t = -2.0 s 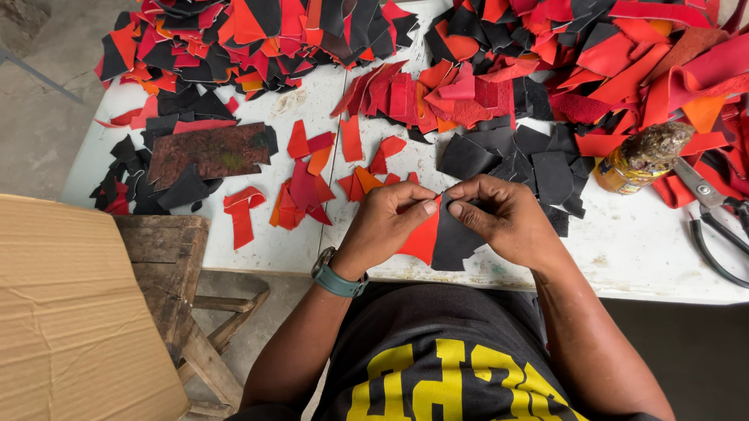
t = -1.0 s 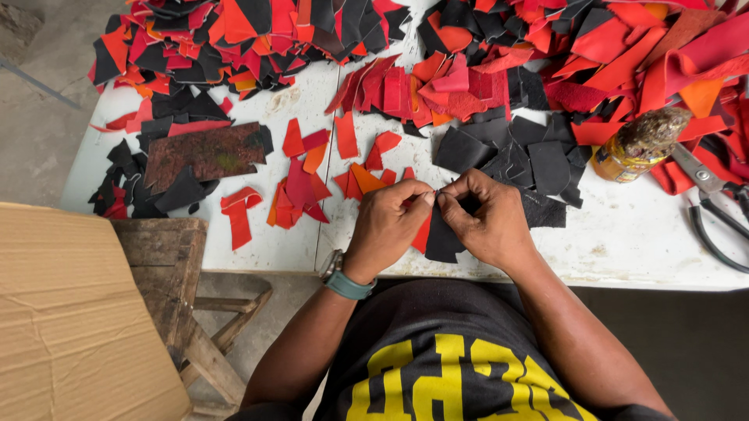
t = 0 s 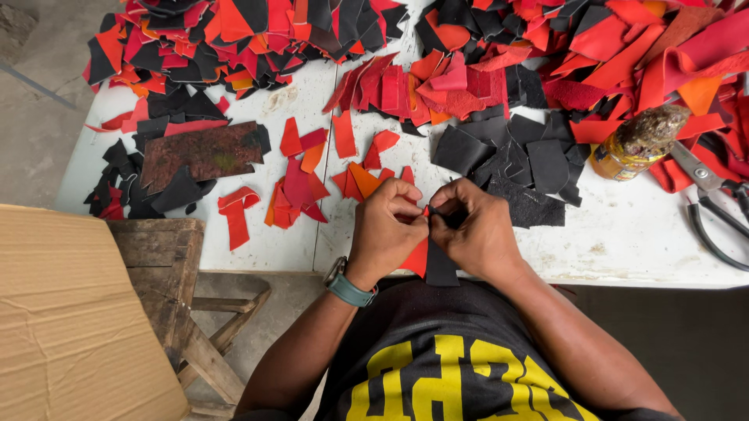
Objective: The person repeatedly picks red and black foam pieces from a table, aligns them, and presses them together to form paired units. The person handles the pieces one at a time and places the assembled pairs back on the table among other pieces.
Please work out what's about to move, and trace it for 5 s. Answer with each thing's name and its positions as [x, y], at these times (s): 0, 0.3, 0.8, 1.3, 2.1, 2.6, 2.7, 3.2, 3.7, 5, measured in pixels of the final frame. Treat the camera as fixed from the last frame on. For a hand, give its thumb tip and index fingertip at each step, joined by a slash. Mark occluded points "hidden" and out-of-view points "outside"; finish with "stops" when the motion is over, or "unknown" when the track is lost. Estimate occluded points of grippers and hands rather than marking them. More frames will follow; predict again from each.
joined red and black foam pair: [427, 255] [419, 203] [433, 178] [430, 180] [434, 178] [440, 185] [439, 192] [442, 219] [444, 251] [266, 20]
left hand: [423, 217]/[413, 197] [400, 183]/[395, 154] [419, 210]/[419, 194] [422, 210]/[412, 190] [424, 209]/[416, 195] [433, 206]/[429, 191] [430, 208]/[428, 200] [433, 200]/[425, 203] [444, 212]/[438, 213] [347, 157]/[337, 139]
right hand: [435, 219]/[439, 201] [442, 222]/[441, 190] [447, 219]/[453, 171] [436, 216]/[439, 169] [431, 214]/[437, 206] [444, 213]/[441, 208] [442, 220]/[439, 216] [448, 209]/[447, 199] [458, 216]/[458, 211] [525, 222]/[521, 210]

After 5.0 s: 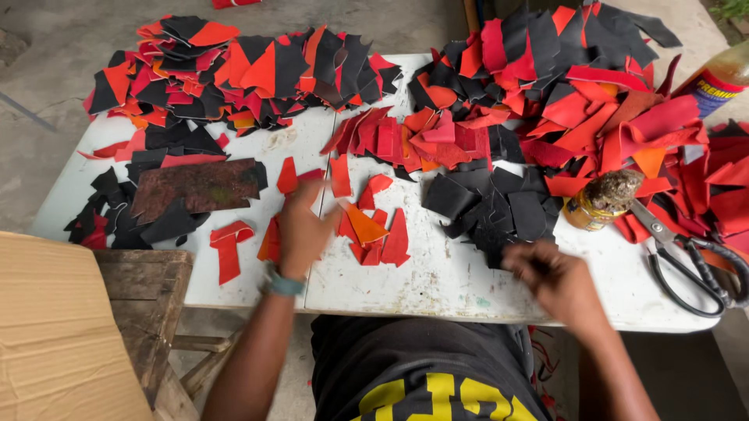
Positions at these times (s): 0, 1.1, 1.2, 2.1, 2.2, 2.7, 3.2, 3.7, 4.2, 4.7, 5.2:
tapered red foam piece: [397, 237] [397, 237] [397, 237] [397, 237] [397, 237] [396, 229] [389, 237] [360, 230] [409, 244] stops
dark grey foam piece: [503, 249] [529, 237] [502, 232] [472, 232] [473, 233] [473, 234] [432, 200] [415, 216] [439, 239] stops
left hand: [341, 197]/[333, 180] [467, 239]/[486, 218] [457, 236]/[473, 219] [374, 239]/[387, 223] [399, 246]/[412, 227] [385, 235]/[386, 228] [384, 238]/[382, 233] [357, 233]/[354, 220] [407, 253]/[406, 227] [406, 253]/[403, 227] [413, 262]/[404, 224]
right hand: [507, 266]/[503, 254] [534, 241]/[523, 225] [525, 238]/[510, 215] [479, 251]/[474, 205] [478, 252]/[474, 206] [471, 252]/[469, 213] [436, 216]/[436, 191] [422, 222]/[417, 205] [449, 246]/[445, 224] [445, 249]/[440, 225] [439, 264]/[441, 219]

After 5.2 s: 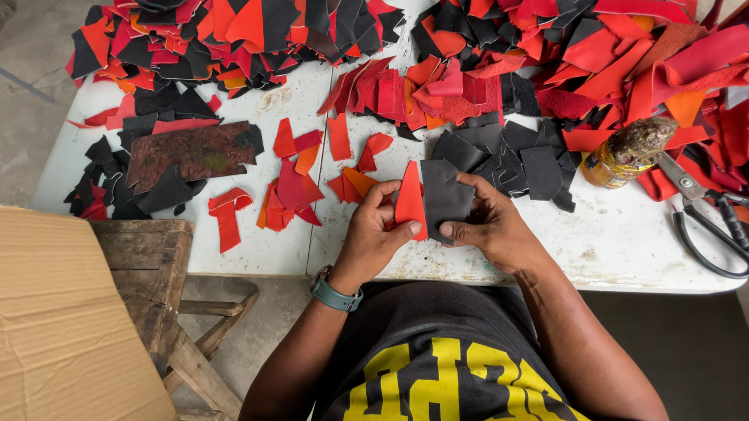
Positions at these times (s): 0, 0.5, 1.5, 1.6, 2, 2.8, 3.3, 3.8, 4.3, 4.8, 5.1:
tapered red foam piece: [410, 201] [413, 202] [412, 206] [415, 206] [414, 215] [423, 238] stops
dark grey foam piece: [445, 199] [447, 199] [446, 199] [447, 199] [453, 213] [449, 231] [447, 233] [442, 243] stops
left hand: [418, 226]/[408, 186] [421, 229]/[409, 187] [426, 238]/[414, 199] [425, 238]/[416, 201] [421, 223]/[421, 205] [425, 225]/[425, 202] [417, 217]/[422, 199] [420, 218]/[419, 194] [416, 213]/[419, 206] [419, 206]/[424, 201] [421, 207]/[423, 201]
right hand: [445, 228]/[448, 180] [441, 236]/[449, 176] [435, 237]/[444, 181] [435, 237]/[444, 183] [445, 225]/[452, 206] [440, 237]/[441, 214] [439, 223]/[445, 217] [432, 223]/[445, 222] [438, 215]/[439, 209] stops

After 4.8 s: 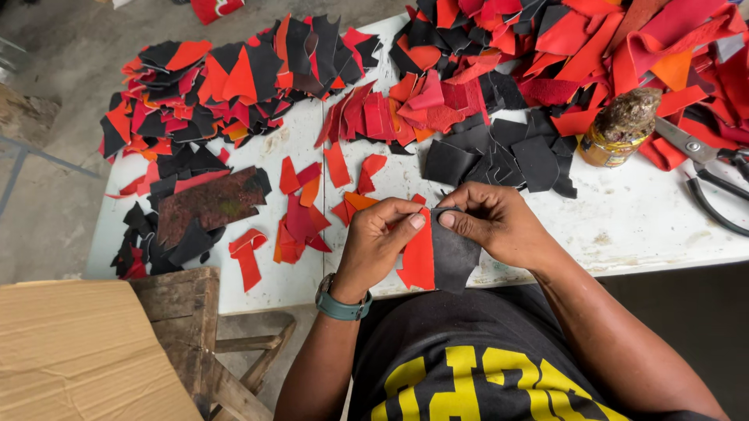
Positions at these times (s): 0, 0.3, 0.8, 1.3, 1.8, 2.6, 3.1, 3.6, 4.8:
tapered red foam piece: [418, 253] [419, 252] [427, 261] [422, 249] [421, 241] [434, 238] [440, 242] [441, 235] [455, 242]
dark grey foam piece: [454, 250] [455, 250] [455, 260] [453, 247] [449, 240] [468, 231] [472, 234] [468, 225] [473, 226]
left hand: [420, 218]/[426, 212] [422, 219]/[424, 212] [428, 226]/[429, 222] [419, 216]/[424, 211] [419, 214]/[421, 203] [434, 220]/[437, 197] [443, 233]/[445, 213] [446, 226]/[441, 210] [450, 252]/[443, 226]
right hand: [445, 219]/[441, 215] [444, 220]/[443, 216] [441, 230]/[443, 225] [432, 217]/[432, 214] [434, 213]/[440, 213] [463, 210]/[461, 213] [460, 228]/[464, 223] [457, 223]/[471, 222] [478, 268]/[473, 232]

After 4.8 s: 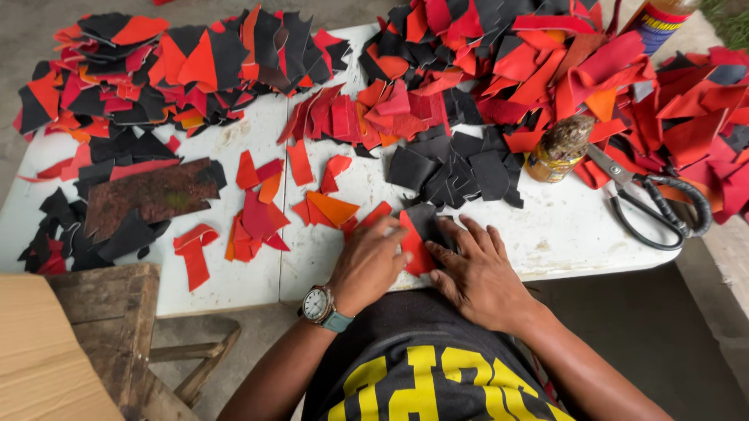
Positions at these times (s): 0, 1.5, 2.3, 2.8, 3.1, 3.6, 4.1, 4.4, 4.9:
tapered red foam piece: [413, 246] [410, 258] [416, 246] [421, 206] [286, 57] [183, 57] stops
dark grey foam piece: [431, 232] [422, 226] [435, 230] [456, 203] [348, 53] [211, 55] stops
black foam piece: [411, 168] [411, 168] [411, 168] [411, 168] [411, 168] [411, 168] [411, 168] [372, 159] [409, 130]
left hand: [408, 255]/[402, 231] [405, 269]/[403, 260] [412, 274]/[415, 258] [426, 250]/[414, 223] [305, 125]/[302, 112] [233, 128]/[225, 123] [367, 241]/[360, 221] [394, 259]/[389, 236] [418, 157]/[399, 128]
right hand: [434, 271]/[430, 237] [414, 246]/[408, 217] [427, 253]/[441, 217] [445, 217]/[451, 197] [472, 208]/[472, 193] [462, 258]/[454, 252] [455, 216]/[444, 201] [400, 171]/[396, 143] [434, 135]/[441, 132]

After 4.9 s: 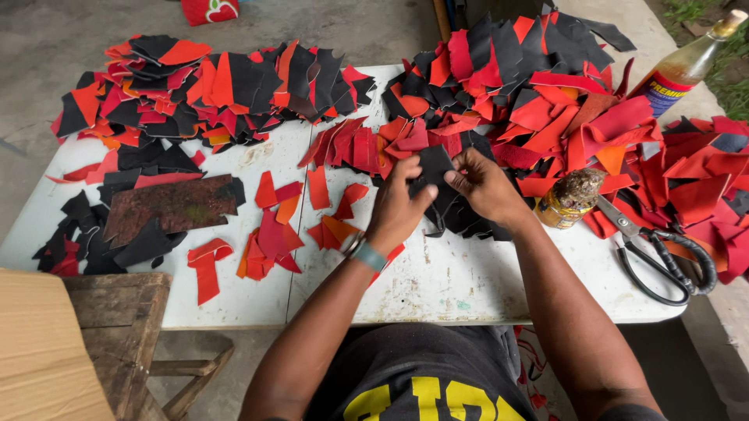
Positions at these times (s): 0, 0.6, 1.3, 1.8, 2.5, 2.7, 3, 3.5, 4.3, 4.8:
black foam piece: [432, 170] [481, 190] [433, 238] [440, 234] [439, 234] [438, 235] [436, 237] [436, 237] [422, 265] [435, 281]
long red foam piece: [389, 257] [389, 257] [380, 260] [400, 282] [391, 284] stops
folded red foam strip: [209, 251] [209, 251] [209, 251] [209, 251] [214, 250] [221, 246] [217, 226] [310, 241] [423, 248] [416, 254]
left hand: [432, 192]/[416, 163] [417, 180]/[416, 174] [377, 276]/[360, 266] [387, 294]/[391, 275] [216, 262]/[203, 249] [218, 252]/[214, 232] [217, 229]/[214, 225] [312, 243]/[312, 234] [400, 235]/[402, 203] [409, 270]/[420, 237]
right hand: [449, 172]/[456, 170] [491, 186]/[508, 171] [432, 268]/[434, 224] [439, 262]/[441, 219] [440, 262]/[440, 220] [439, 263]/[439, 221] [437, 264]/[438, 224] [435, 264]/[435, 224] [426, 274]/[428, 274] [429, 280]/[433, 283]

